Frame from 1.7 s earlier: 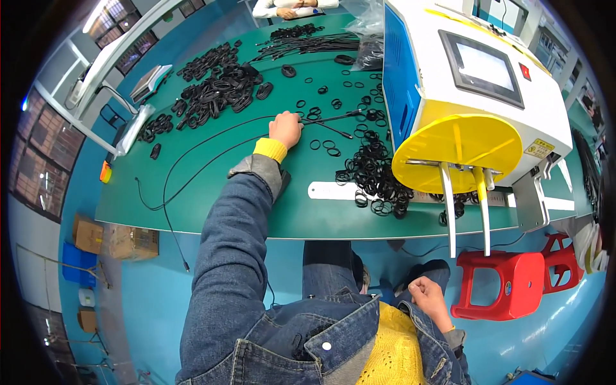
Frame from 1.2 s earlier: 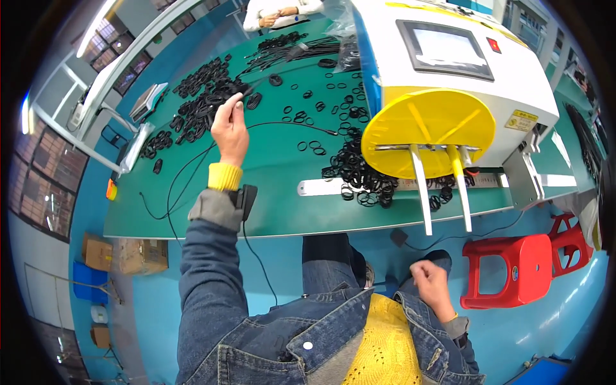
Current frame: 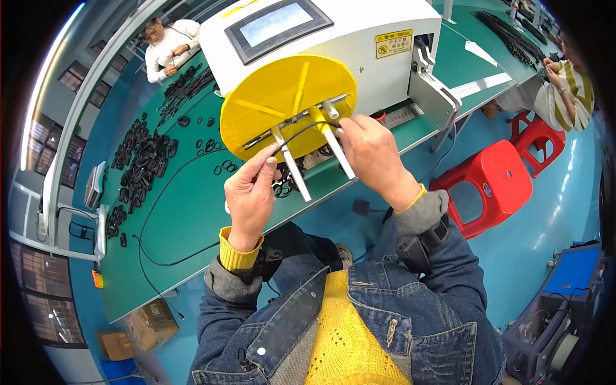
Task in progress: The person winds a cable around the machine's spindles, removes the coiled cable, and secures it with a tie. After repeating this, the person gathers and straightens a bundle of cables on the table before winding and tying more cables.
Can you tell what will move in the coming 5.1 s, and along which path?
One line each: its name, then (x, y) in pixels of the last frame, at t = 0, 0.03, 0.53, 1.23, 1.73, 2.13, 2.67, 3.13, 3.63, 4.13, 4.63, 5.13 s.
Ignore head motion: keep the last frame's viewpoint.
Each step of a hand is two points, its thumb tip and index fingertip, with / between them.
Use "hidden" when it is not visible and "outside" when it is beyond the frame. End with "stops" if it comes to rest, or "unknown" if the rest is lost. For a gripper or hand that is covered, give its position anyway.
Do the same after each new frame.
black cable: (214, 245) (213, 247) (205, 251) (298, 147) (317, 142) (319, 150) (317, 149) (326, 154) (344, 252) (343, 251) (336, 247) (324, 236)
left hand: (276, 165)/(275, 148) (277, 165)/(276, 148) (275, 160)/(275, 145) (272, 177)/(268, 159) (307, 168)/(303, 144) (308, 162)/(299, 128) (312, 161)/(301, 132) (326, 174)/(310, 168) (362, 249)/(352, 228) (360, 269)/(353, 268) (353, 261)/(352, 264) (341, 242)/(338, 246)
right hand: (341, 136)/(341, 124) (339, 134)/(340, 123) (371, 171)/(374, 172) (374, 204)/(378, 206) (372, 200)/(374, 200) (334, 168)/(336, 152) (329, 168)/(327, 114) (330, 165)/(339, 142) (349, 244)/(357, 233) (349, 245)/(355, 237) (340, 245)/(338, 234) (385, 142)/(384, 133)

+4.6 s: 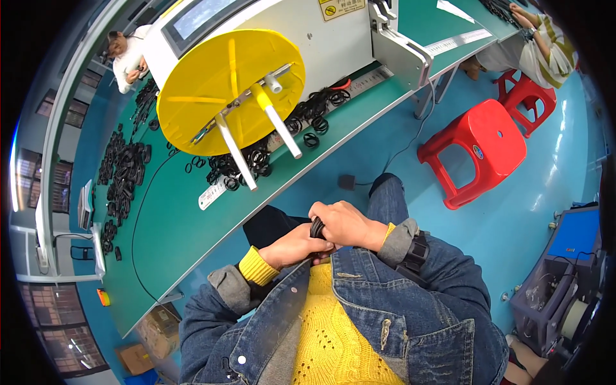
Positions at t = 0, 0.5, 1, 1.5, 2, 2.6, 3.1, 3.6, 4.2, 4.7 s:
black cable: (318, 230) (300, 219) (299, 212) (287, 195) (293, 215) (298, 217) (303, 222) (306, 224) (304, 232) (306, 230)
small black ring tie: hidden hidden (353, 92) (312, 185) (315, 195) (308, 204) hidden hidden hidden hidden
left hand: (333, 245)/(332, 248) (315, 226)/(313, 230) (317, 219)/(311, 224) (303, 192)/(305, 197) (307, 221)/(310, 225) (303, 228)/(314, 221) (280, 187)/(318, 212) (298, 205)/(320, 213) (297, 207)/(318, 227) (317, 220)/(319, 240)
right hand: (319, 228)/(315, 216) (352, 111)/(351, 102) (349, 92)/(357, 96) (317, 177)/(319, 186) (320, 207)/(316, 204) (308, 216)/(306, 207) (302, 208)/(304, 199) (320, 209)/(313, 201) (316, 216)/(314, 206) (322, 220)/(325, 212)

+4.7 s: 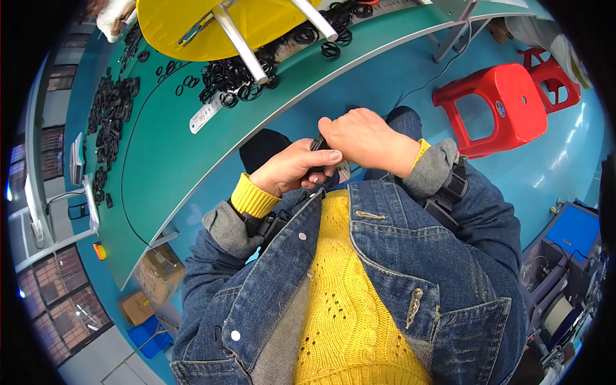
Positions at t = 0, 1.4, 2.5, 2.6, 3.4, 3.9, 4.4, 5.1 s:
black cable: (319, 154) (336, 133) hidden hidden hidden hidden hidden hidden
black cable: (132, 133) (132, 133) (101, 179) (100, 179) (45, 249) (61, 272) (120, 216) (113, 190)
left hand: (334, 142)/(334, 166) (337, 151)/(335, 146) (195, 67)/(197, 60) (194, 66)/(195, 60) (231, 138)/(221, 123) (348, 142)/(353, 124) (229, 31)/(224, 25) (213, 47)/(204, 32)
right hand: (337, 144)/(341, 134) (315, 133)/(326, 128) (351, 148)/(355, 148) (352, 147)/(357, 147) (325, 119)/(314, 84) (404, 89)/(395, 62) outside (383, 67)/(387, 71)

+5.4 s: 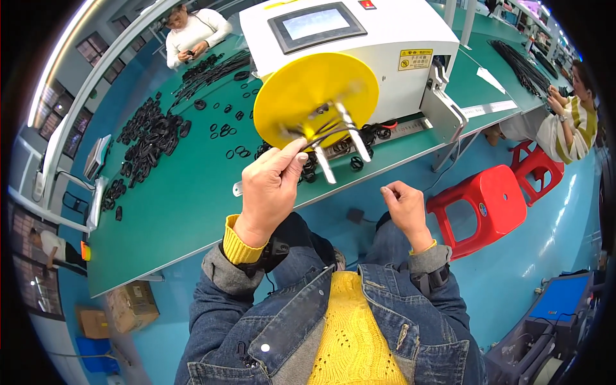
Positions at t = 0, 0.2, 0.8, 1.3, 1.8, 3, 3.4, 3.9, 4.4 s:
black cable: (327, 132) (327, 134) (359, 138) (345, 139) (346, 139) (354, 143) (366, 199) (353, 242) (344, 256)
left hand: (303, 159)/(302, 144) (304, 163)/(302, 145) (347, 152)/(349, 128) (341, 154)/(332, 148) (335, 147)/(324, 127) (342, 162)/(330, 151) (358, 213)/(346, 207) (368, 262)/(359, 223) (352, 274)/(351, 255)
right hand: (385, 188)/(388, 192) (386, 190)/(389, 194) (353, 158)/(357, 160) (350, 151)/(349, 162) (352, 153)/(355, 145) (343, 152)/(355, 125) (354, 200)/(363, 182) (351, 235)/(354, 226) (344, 242)/(346, 237)

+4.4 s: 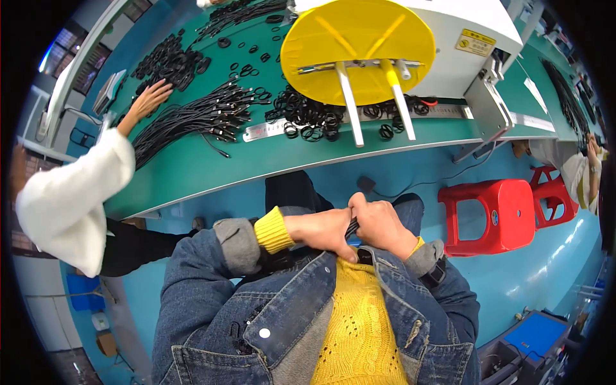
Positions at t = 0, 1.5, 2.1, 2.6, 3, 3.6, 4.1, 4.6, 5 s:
black cable: (351, 229) (293, 121) (297, 151) (305, 167) (331, 180) (306, 179) (289, 179) hidden hidden
small black ring tie: hidden (315, 127) (327, 154) hidden hidden hidden hidden hidden hidden
left hand: (355, 251)/(358, 229) (306, 122)/(307, 130) (310, 162)/(313, 162) (318, 182)/(336, 175) (327, 159)/(352, 174) (350, 214)/(341, 204) (291, 183)/(291, 193) (191, 124)/(192, 115) (186, 130)/(185, 122)
right hand: (353, 214)/(358, 208) (320, 118)/(319, 121) (328, 168)/(322, 164) (343, 175)/(335, 160) (343, 170)/(342, 158) (331, 185)/(341, 179) (342, 198)/(345, 211) (349, 219)/(353, 222) (352, 220)/(354, 222)

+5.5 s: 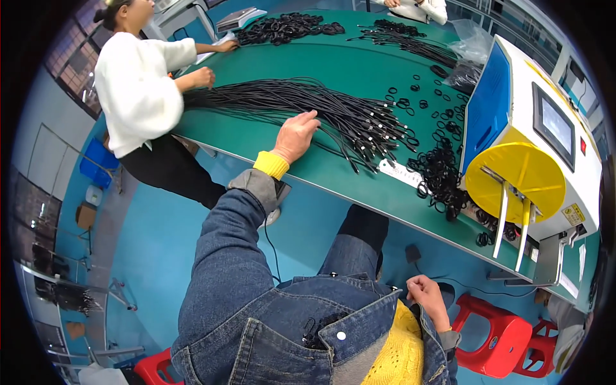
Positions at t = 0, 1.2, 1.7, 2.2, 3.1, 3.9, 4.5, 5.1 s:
bundle of long black cables: (298, 98) (298, 98) (300, 97) (306, 92) (303, 86) (295, 84) (299, 84) (296, 90)
left hand: (316, 127)/(317, 123) (330, 172)/(331, 168) (292, 118)/(289, 101) (276, 109)/(277, 98) (275, 83)/(277, 72) (264, 98)/(251, 84) (279, 89)/(271, 75) (280, 83)/(276, 74)
right hand: (411, 285)/(409, 288) (362, 206)/(370, 169) (342, 123)/(354, 104) (352, 91)/(361, 92) (330, 114)/(331, 105) (328, 79)/(335, 79) (320, 101)/(327, 86) (299, 101)/(309, 88)

